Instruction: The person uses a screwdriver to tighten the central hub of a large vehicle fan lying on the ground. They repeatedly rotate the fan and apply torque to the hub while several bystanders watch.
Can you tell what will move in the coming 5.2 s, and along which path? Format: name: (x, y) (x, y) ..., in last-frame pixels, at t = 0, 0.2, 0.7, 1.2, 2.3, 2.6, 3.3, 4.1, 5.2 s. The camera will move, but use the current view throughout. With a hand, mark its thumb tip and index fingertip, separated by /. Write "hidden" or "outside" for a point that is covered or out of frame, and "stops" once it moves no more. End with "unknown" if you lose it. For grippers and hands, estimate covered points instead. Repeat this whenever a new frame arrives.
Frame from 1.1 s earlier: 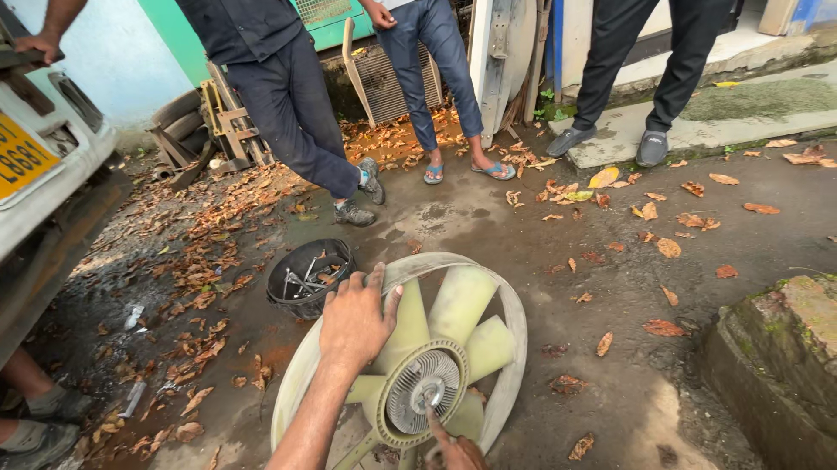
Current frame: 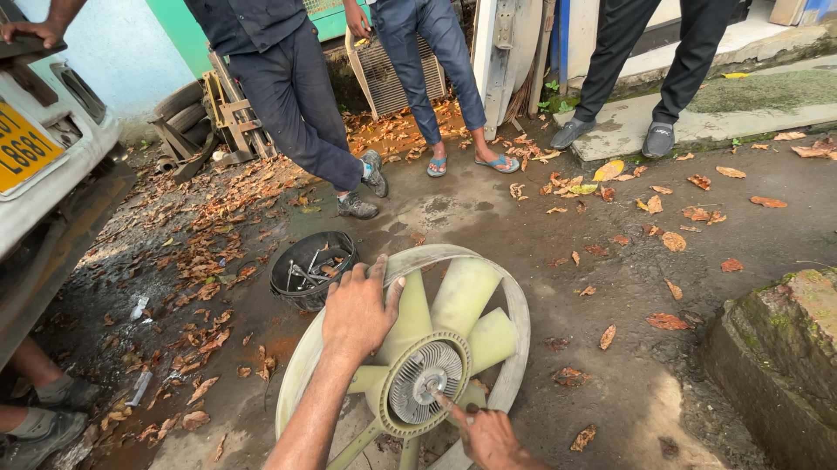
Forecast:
right hand: (475, 427)/(447, 396) (472, 423)/(447, 387) (454, 409)/(444, 388) (431, 410)/(429, 389) (436, 417)/(425, 390) (448, 407)/(443, 379) (444, 413)/(430, 386) (443, 412)/(433, 384) (435, 449)/(427, 394)

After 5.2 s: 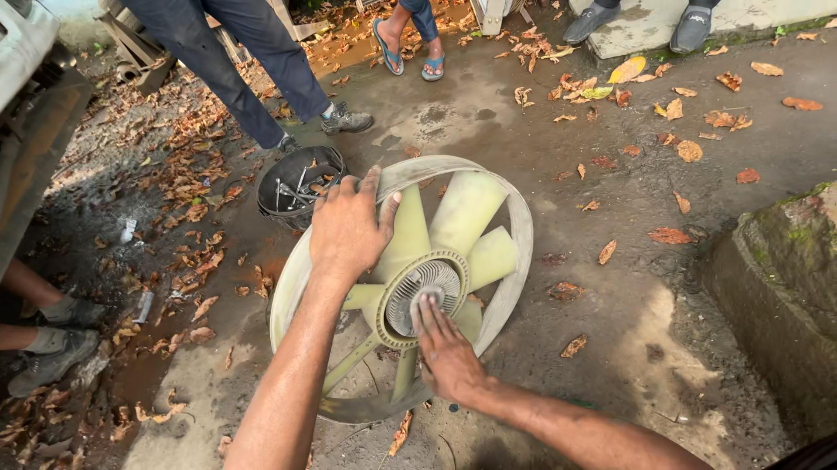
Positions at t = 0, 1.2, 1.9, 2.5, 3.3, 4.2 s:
right hand: (433, 357)/(424, 310) (435, 335)/(435, 295) (448, 320)/(436, 298) (448, 326)/(432, 303) (445, 338)/(429, 306) (454, 328)/(436, 296)

